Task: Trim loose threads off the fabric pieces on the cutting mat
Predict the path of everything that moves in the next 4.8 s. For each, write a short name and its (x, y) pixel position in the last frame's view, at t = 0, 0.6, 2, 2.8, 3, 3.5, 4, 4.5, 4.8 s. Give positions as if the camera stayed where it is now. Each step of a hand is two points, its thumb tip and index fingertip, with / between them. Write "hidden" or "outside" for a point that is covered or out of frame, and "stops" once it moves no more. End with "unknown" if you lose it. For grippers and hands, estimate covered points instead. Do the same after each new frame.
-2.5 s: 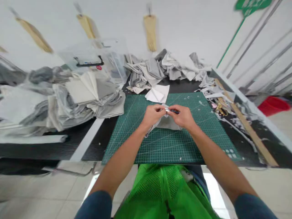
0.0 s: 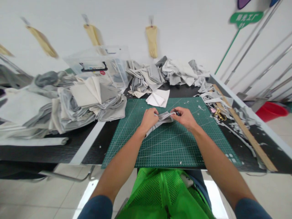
left hand: (156, 118)/(159, 115) (164, 109)/(164, 111) (167, 114)/(164, 109) stops
right hand: (171, 116)/(171, 114) (171, 114)/(173, 109) (174, 110)/(170, 108) (171, 114)/(169, 108) (172, 114)/(168, 109) (172, 114)/(168, 109) (172, 113)/(167, 109) (172, 112)/(169, 110) (173, 111)/(172, 108)

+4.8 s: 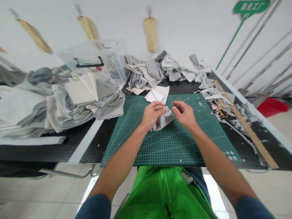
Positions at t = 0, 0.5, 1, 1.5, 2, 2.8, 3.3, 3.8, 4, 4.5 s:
left hand: (167, 111)/(164, 106) (166, 110)/(163, 108) (166, 111)/(164, 109) (167, 111)/(164, 109) (167, 111)/(163, 109) (169, 113)/(168, 110) stops
right hand: (173, 109)/(172, 105) (169, 112)/(168, 106) (168, 114)/(166, 110) (168, 114)/(166, 111) (172, 109)/(171, 107) (170, 110)/(170, 111) (170, 112)/(168, 108) (168, 113)/(166, 109) stops

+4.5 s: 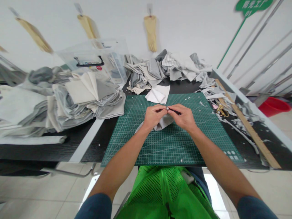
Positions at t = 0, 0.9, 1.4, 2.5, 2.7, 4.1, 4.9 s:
grey fabric piece: (164, 122) (164, 121) (165, 120) (162, 119) (161, 118) (160, 116) (155, 116)
small black thread snips: (173, 110) (175, 111) (178, 107) (182, 106) (183, 107) (180, 110) (174, 107)
left hand: (168, 110)/(169, 109) (167, 110)/(169, 110) (167, 110)/(165, 105) (161, 114)/(160, 112) (152, 99)/(153, 100) (150, 109)/(153, 107) (143, 110)/(144, 104)
right hand: (169, 112)/(166, 108) (169, 111)/(167, 109) (172, 107)/(172, 102) (177, 103)/(174, 104) (181, 101)/(176, 105) (174, 116)/(175, 112) (171, 107)/(169, 107)

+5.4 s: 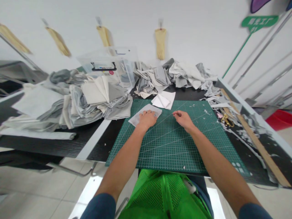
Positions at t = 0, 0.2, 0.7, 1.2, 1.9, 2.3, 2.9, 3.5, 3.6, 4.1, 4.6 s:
grey fabric piece: (145, 115) (143, 115) (136, 112) (139, 112) stops
white fabric piece: (164, 100) (164, 100) (164, 100) (166, 100) (179, 124) (176, 138) stops
small black thread snips: (178, 114) (177, 115) (175, 116) (179, 114) (181, 116) (179, 119) (182, 116) (184, 115) (184, 115) (185, 114) (182, 112)
left hand: (156, 117)/(155, 114) (154, 115)/(154, 112) (152, 112)/(149, 105) (173, 114)/(172, 110) (168, 117)/(169, 110) (166, 120)/(170, 113) (172, 119)/(172, 117) (174, 116)/(173, 117) (175, 116)/(173, 117) (175, 115)/(174, 118) (172, 112)/(172, 113)
right hand: (175, 115)/(172, 115) (174, 117)/(172, 115) (174, 118)/(172, 118) (179, 117)/(178, 114) (179, 120)/(178, 117) (176, 122)/(176, 120) (174, 118)/(174, 117) (175, 115)/(174, 113) (175, 115)/(175, 113) (177, 114)/(175, 115) (179, 113)/(178, 107)

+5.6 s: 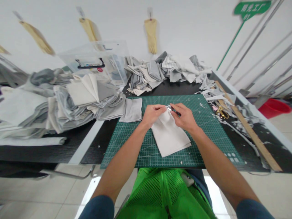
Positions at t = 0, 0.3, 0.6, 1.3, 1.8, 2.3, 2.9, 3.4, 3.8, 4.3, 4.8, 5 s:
right hand: (171, 112)/(168, 105) (171, 112)/(168, 104) (171, 112)/(168, 105) (172, 111)/(168, 108) (172, 113)/(168, 107) (171, 112)/(168, 107) (171, 112)/(168, 107) (171, 112)/(168, 108) (172, 112)/(167, 108) (173, 110)/(172, 106) (170, 112)/(171, 112) (171, 113)/(170, 112)

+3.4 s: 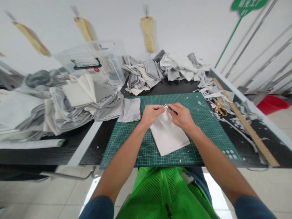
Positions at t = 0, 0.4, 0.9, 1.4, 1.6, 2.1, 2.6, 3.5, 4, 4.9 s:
right hand: (169, 111)/(166, 106) (170, 111)/(165, 107) (171, 109)/(170, 105) (168, 111)/(168, 111) (168, 112)/(168, 111) (169, 109)/(169, 112) (168, 110)/(169, 110) (169, 110)/(168, 104) (168, 111)/(166, 106) (168, 112)/(165, 108)

